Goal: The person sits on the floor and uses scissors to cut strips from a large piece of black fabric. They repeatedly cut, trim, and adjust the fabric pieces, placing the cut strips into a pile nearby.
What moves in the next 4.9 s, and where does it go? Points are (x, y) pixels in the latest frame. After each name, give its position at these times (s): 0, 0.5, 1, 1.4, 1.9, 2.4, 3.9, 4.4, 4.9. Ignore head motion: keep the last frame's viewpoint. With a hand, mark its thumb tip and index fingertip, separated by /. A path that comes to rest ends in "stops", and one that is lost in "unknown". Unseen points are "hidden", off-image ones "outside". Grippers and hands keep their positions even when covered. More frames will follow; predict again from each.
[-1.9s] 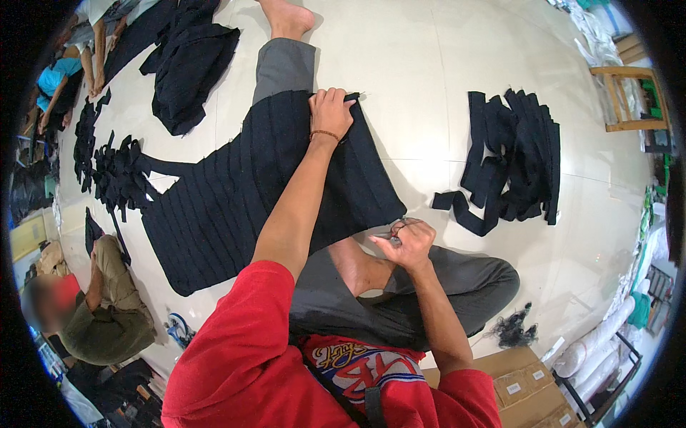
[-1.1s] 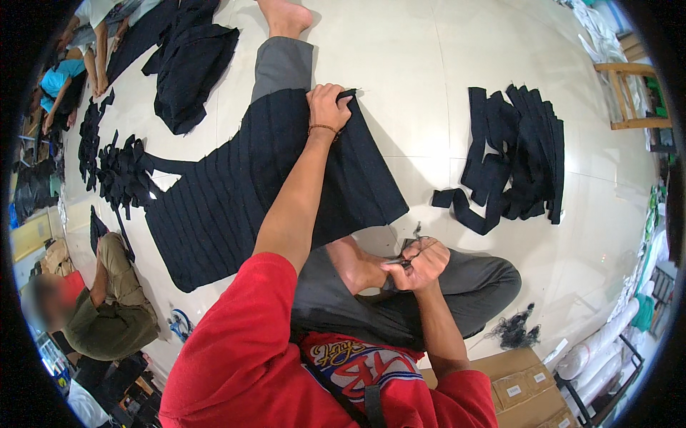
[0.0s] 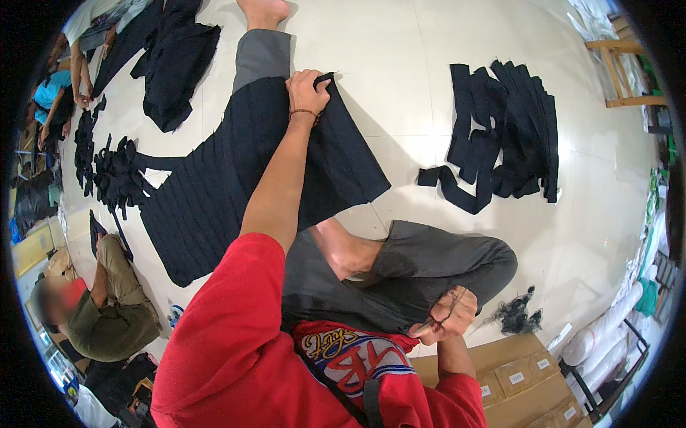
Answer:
red-handled thread snips: (429, 324) (445, 348) (455, 341) (387, 248) (410, 180) (390, 221) (392, 217) (387, 232) (390, 233)
strand of black thread: (448, 308) (466, 329) (466, 324) (445, 291) (418, 250) (392, 215) (402, 220) (399, 226) (396, 229)
left hand: (325, 81)/(321, 78) (324, 81)/(320, 77) (328, 79)/(321, 75) (339, 78)/(328, 70) (341, 78)/(334, 73) (338, 76)/(332, 72) (340, 74)/(331, 70) (337, 75)/(330, 74) (334, 72)/(326, 74)
right hand: (417, 321)/(436, 313) (443, 348)/(457, 340) (438, 344)/(456, 334) (372, 258)/(366, 261) (420, 188)/(413, 177) (388, 226)/(391, 217) (388, 222)/(395, 208) (384, 231)/(394, 229) (385, 240)/(394, 240)

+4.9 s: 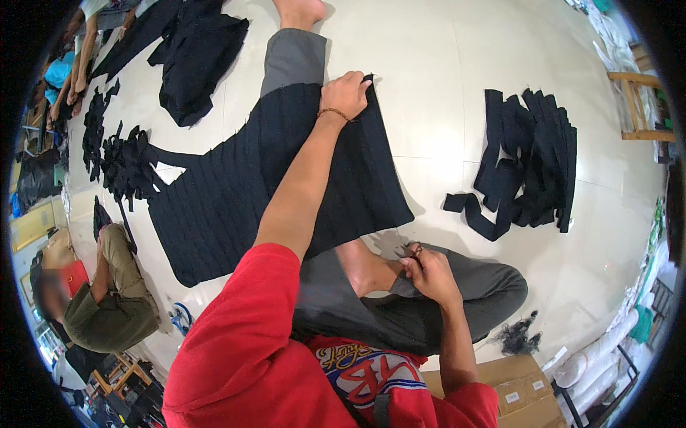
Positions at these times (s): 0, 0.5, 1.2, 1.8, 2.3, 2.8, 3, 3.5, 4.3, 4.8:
red-handled thread snips: (411, 255) (422, 238) (392, 255) (417, 274) (435, 309) (445, 349) (455, 363) (472, 382) hidden hidden
strand of black thread: (417, 250) (431, 239) (400, 247) (427, 265) (448, 300) (460, 336) (470, 349) (485, 371) (495, 389) (502, 379)
right hand: (406, 261)/(414, 262) (420, 242)/(418, 247) (402, 262)/(404, 259) (417, 268)/(418, 264) (432, 301)/(432, 301) (449, 342)/(444, 340) (441, 352)/(447, 353) (466, 366)/(465, 371) (481, 384)/(476, 394) (488, 372)/(484, 382)

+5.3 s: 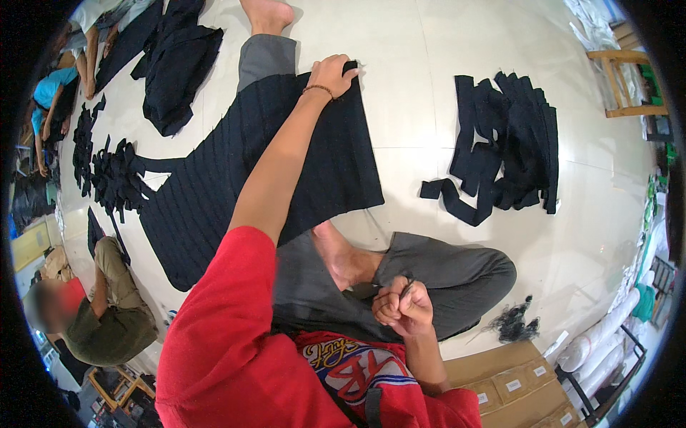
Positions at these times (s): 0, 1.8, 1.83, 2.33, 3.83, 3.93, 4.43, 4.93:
red-handled thread snips: (399, 292) (424, 209) (423, 209) (411, 221) (382, 238) (382, 230) (380, 225) (383, 247)
strand of black thread: (406, 287) (431, 214) (432, 213) (427, 216) (400, 232) (401, 229) (402, 222) (402, 239)
left hand: (357, 70)/(347, 63) (345, 83)/(335, 71) (345, 83)/(334, 71) (345, 79)/(334, 69) (343, 77)/(333, 69) (343, 78)/(333, 69) (343, 77)/(334, 69) (343, 71)/(335, 68)
right hand: (412, 301)/(394, 304) (419, 211)/(416, 215) (419, 210)/(418, 216) (414, 220)/(426, 228) (385, 243)/(388, 228) (384, 240)/(389, 221) (378, 229)/(382, 223) (383, 245)/(384, 241)

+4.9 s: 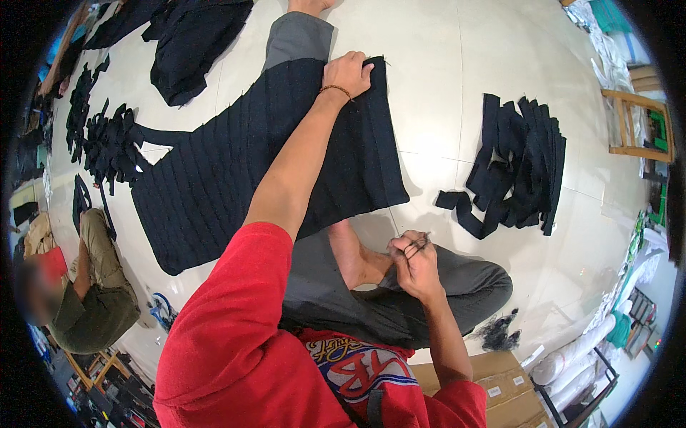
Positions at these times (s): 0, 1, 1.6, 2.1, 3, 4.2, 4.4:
red-handled thread snips: (397, 251) (400, 260) (410, 291) (416, 317) (441, 358) (505, 404) (515, 425)
strand of black thread: (416, 245) (420, 253) (434, 283) (441, 305) (459, 344) (498, 393) (510, 414)
right hand: (396, 249)/(398, 245) (405, 262)/(406, 258) (410, 293)/(414, 288) (415, 315)/(418, 313) (439, 355)/(440, 357) (513, 403)/(502, 404) (519, 425)/(517, 417)

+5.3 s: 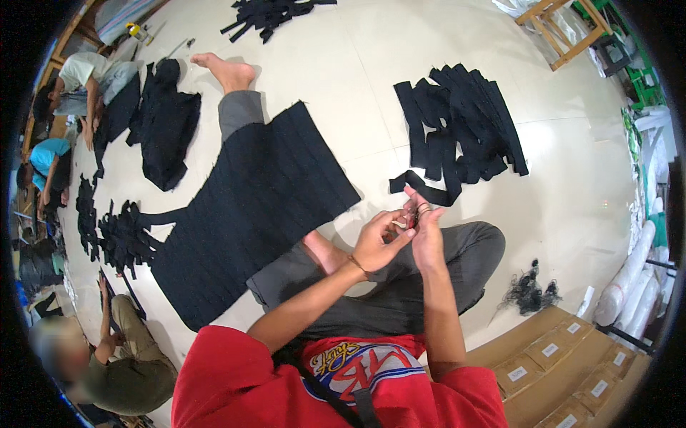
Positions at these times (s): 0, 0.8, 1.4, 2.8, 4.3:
red-handled thread snips: (408, 218) (385, 209) (392, 241) (367, 237) hidden
strand of black thread: (421, 211) (405, 220) (500, 229) (545, 284) hidden
left hand: (409, 232)/(406, 212) (381, 216)/(382, 210) (381, 238)/(385, 234) (360, 234)/(358, 230) (325, 177)/(323, 163)
right hand: (447, 206)/(410, 190) (425, 226)/(416, 230) (500, 228)/(495, 236) (551, 279)/(550, 282) (342, 220)/(351, 216)

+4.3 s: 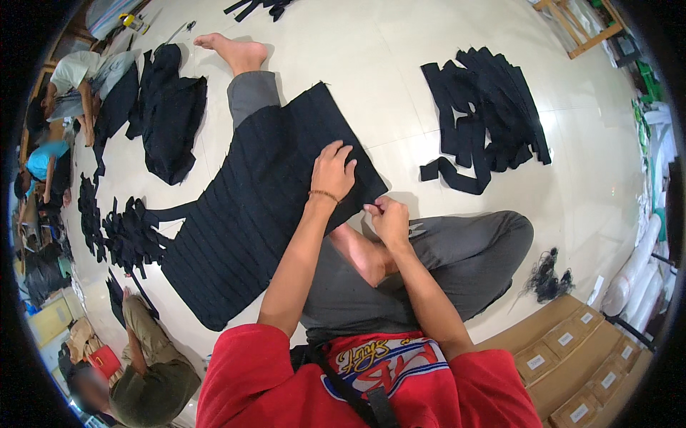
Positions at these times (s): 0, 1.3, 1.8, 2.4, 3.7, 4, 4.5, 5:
large black ribbed fabric: (268, 209) (271, 197) (273, 199) (282, 200) stops
left hand: (351, 162)/(349, 147) (373, 202)/(383, 184) (324, 104)/(309, 93) (319, 100)/(307, 97) stops
right hand: (369, 208)/(377, 203) (391, 195)/(389, 203) (403, 192)/(396, 201) (413, 205)/(407, 215) (450, 222)/(447, 231) (468, 241)/(462, 250) (485, 256)/(480, 266) (489, 258)/(487, 269)

